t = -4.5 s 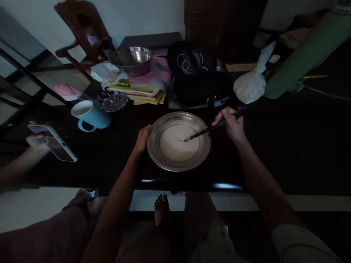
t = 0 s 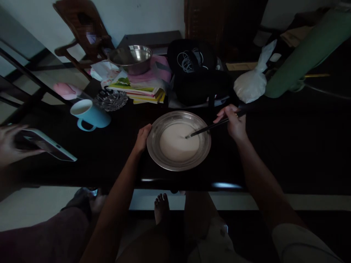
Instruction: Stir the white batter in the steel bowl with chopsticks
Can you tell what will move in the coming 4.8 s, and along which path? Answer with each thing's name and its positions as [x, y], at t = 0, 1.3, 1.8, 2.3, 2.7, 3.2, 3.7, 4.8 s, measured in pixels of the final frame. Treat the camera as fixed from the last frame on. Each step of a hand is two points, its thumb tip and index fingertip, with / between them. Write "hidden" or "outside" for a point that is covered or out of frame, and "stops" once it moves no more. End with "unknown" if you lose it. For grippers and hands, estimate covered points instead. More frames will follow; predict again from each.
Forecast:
pair of black chopsticks: [216, 125] [210, 128] [208, 124] [215, 126] [214, 127] [207, 128] [213, 124] [213, 125]

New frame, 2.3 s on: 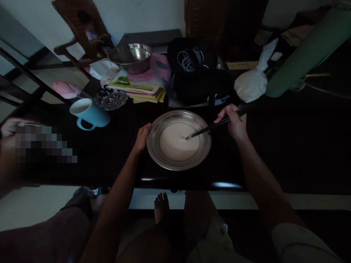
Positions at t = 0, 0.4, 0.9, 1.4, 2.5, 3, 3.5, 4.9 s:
pair of black chopsticks: [216, 126] [215, 126] [207, 127] [213, 123] [213, 124] [212, 128] [206, 126] [208, 129]
right hand: [224, 107]/[216, 116] [223, 107]/[215, 117] [218, 110]/[211, 117] [223, 107]/[215, 116] [221, 108]/[214, 116] [220, 109]/[213, 118] [217, 111]/[210, 118] [218, 111]/[211, 119]

